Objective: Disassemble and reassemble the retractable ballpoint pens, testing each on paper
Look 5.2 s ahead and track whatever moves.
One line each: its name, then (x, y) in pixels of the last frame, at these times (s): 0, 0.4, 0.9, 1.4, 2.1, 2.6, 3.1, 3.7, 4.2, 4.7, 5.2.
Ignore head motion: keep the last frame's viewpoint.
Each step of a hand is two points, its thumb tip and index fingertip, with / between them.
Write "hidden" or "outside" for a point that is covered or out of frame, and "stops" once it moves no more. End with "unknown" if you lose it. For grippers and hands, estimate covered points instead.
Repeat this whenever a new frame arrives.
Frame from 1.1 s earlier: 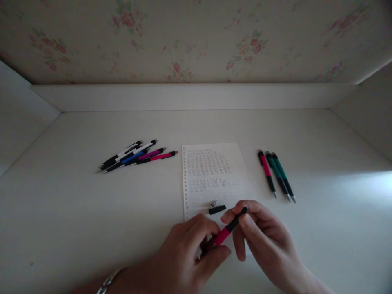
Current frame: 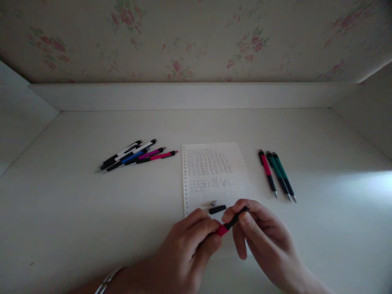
pink pen upper barrel: (220, 232) (217, 238) (210, 241) hidden hidden hidden (212, 245) (221, 241) hidden hidden hidden
black pen lower barrel: (236, 219) (236, 219) (232, 227) (230, 225) (230, 226) (235, 234) (236, 229) (235, 223) (247, 214) (266, 197) (233, 201)
thin ink refill: hidden hidden hidden hidden hidden hidden hidden hidden (227, 232) (231, 224) (229, 223)
left hand: (219, 237)/(228, 241) (214, 237)/(229, 226) (226, 244)/(229, 245) (221, 243)/(226, 256) (222, 247)/(224, 260) (228, 254)/(227, 279) (229, 253)/(221, 251) (218, 241)/(219, 263) (220, 241)/(232, 239) (215, 235)/(224, 237) (213, 236)/(222, 237)
right hand: (240, 214)/(230, 214) (238, 213)/(227, 215) (224, 237)/(222, 224) (229, 226)/(215, 233) (226, 228)/(217, 234) (230, 235)/(221, 245) (228, 235)/(225, 235) (235, 225)/(225, 223) (250, 215)/(242, 203) (266, 195)/(260, 189) (229, 202)/(227, 196)

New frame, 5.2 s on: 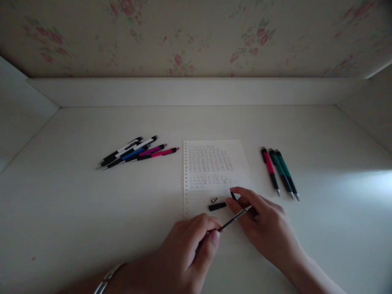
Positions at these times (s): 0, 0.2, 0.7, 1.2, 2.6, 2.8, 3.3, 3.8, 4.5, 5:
pink pen upper barrel: hidden hidden hidden hidden (217, 230) (218, 231) (224, 226) (219, 223) (214, 211) (201, 199)
thin ink refill: (232, 220) (231, 219) (230, 218) (228, 216) (252, 188) (239, 195) (232, 199) stops
small metal spring: (243, 212) (241, 209) (242, 209) hidden (229, 195) (229, 195) hidden hidden hidden hidden
left hand: (215, 233)/(224, 235) (215, 233)/(223, 234) (217, 232)/(223, 238) (215, 230)/(221, 234) (219, 235)/(226, 235) (220, 236)/(229, 234) (220, 241)/(233, 214) (219, 244)/(219, 219) (206, 234)/(222, 220) (203, 218)/(209, 208)
right hand: (230, 200)/(228, 193) (232, 199)/(225, 190) (241, 212)/(237, 201) (244, 191)/(243, 191) (251, 186)/(247, 174) (239, 192)/(234, 182) (233, 203)/(226, 205) (231, 209)/(226, 214) (241, 190)/(240, 191) (237, 191)/(236, 194)

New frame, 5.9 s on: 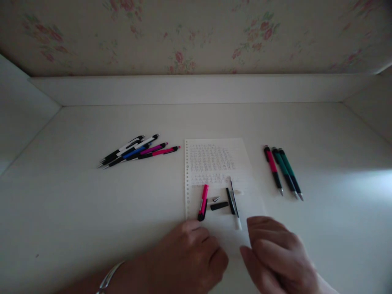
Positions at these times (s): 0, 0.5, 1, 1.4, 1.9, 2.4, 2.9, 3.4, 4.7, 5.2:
pink pen upper barrel: (203, 202) (203, 202) (203, 202) (203, 202) (203, 202) (203, 202) (203, 202) (203, 202) (217, 208) (222, 216)
left hand: (223, 257)/(214, 266) (226, 257)/(213, 269) (225, 259)/(214, 267) (225, 259)/(213, 268) (226, 259)/(214, 268) (226, 258)/(215, 268) (226, 258)/(214, 268) (222, 257)/(214, 264) (207, 232)/(220, 222) (207, 231)/(221, 227)
right hand: (246, 240)/(271, 284) (230, 261)/outside (230, 259)/outside (229, 259)/outside (230, 258)/outside (230, 258)/outside (230, 259)/outside (249, 214)/(258, 235) (245, 188)/(241, 185) (241, 204)/(238, 201)

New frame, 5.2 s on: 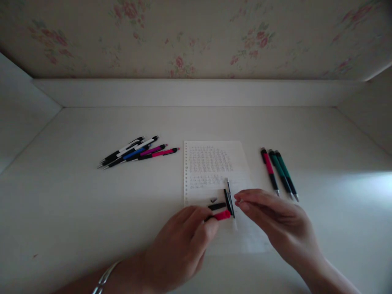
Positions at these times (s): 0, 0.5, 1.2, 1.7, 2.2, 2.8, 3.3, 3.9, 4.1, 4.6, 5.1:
pink pen upper barrel: (220, 216) (226, 216) (225, 216) (226, 218) (226, 219) (226, 221) (230, 225) (227, 220) (227, 219) (225, 215) (225, 215)
thin ink refill: (231, 198) (231, 198) (231, 198) (231, 198) (231, 198) (231, 198) (238, 198) (242, 187) (250, 188) (283, 199) (285, 200)
left hand: (206, 231)/(219, 226) (215, 228)/(221, 217) (212, 226)/(219, 216) (211, 227)/(220, 217) (209, 225)/(219, 217) (212, 228)/(222, 216) (211, 231)/(223, 222) (211, 229)/(222, 218) (212, 229)/(223, 219) (214, 226)/(220, 213) (214, 226)/(220, 213)
right hand: (239, 204)/(236, 202) (246, 215)/(243, 220) (240, 217)/(240, 220) (237, 221)/(240, 225) (235, 224)/(237, 225) (237, 195)/(235, 197) (241, 196)/(234, 196) (247, 190)/(245, 193) (249, 190)/(246, 189) (285, 197)/(280, 193) (287, 201)/(282, 199)

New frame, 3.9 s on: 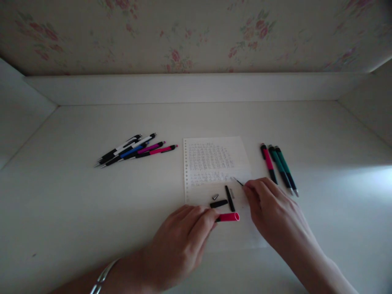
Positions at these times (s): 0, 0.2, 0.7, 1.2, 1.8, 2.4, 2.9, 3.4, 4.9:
pink pen upper barrel: (227, 217) (226, 216) (224, 212) stops
thin ink refill: (241, 184) (249, 185) (284, 194) (285, 196) (251, 202) (247, 205) (246, 199) (245, 198) (243, 197)
small metal spring: (232, 194) (232, 194) (232, 194) (232, 194) (232, 194) (232, 194) (234, 190) (258, 190) (249, 193)
right hand: (246, 187)/(244, 190) (248, 186)/(245, 185) (285, 192)/(280, 189) (287, 196)/(283, 194) (251, 204)/(247, 203) (242, 211)/(236, 203) (238, 193)/(228, 186) (262, 182)/(261, 174) (242, 200)/(244, 183)

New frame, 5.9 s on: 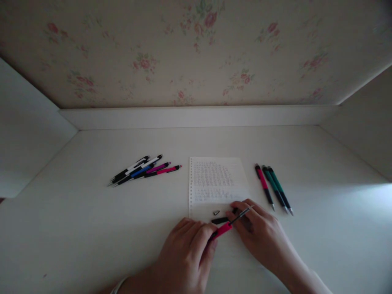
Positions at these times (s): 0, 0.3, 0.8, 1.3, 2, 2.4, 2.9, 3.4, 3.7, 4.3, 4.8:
pink pen upper barrel: (221, 230) (220, 230) (216, 224) (217, 225) stops
black pen lower barrel: (241, 217) (246, 215) (242, 200) (255, 194) (260, 197) (237, 211) (238, 214) (237, 214) (237, 214) (239, 216) (240, 217)
thin ink refill: (238, 217) (237, 216) (231, 206) (234, 206) (236, 214) hidden hidden hidden hidden hidden hidden
small metal spring: (244, 212) (243, 210) (236, 199) (239, 200) (242, 210) hidden hidden hidden hidden hidden hidden
right hand: (232, 211)/(229, 209) (239, 211)/(232, 211) (244, 203)/(237, 188) (254, 199)/(247, 189) (258, 200)/(252, 196) (234, 214)/(230, 214) (234, 218)/(228, 216) (233, 218)/(229, 218) (234, 219)/(230, 218) stops

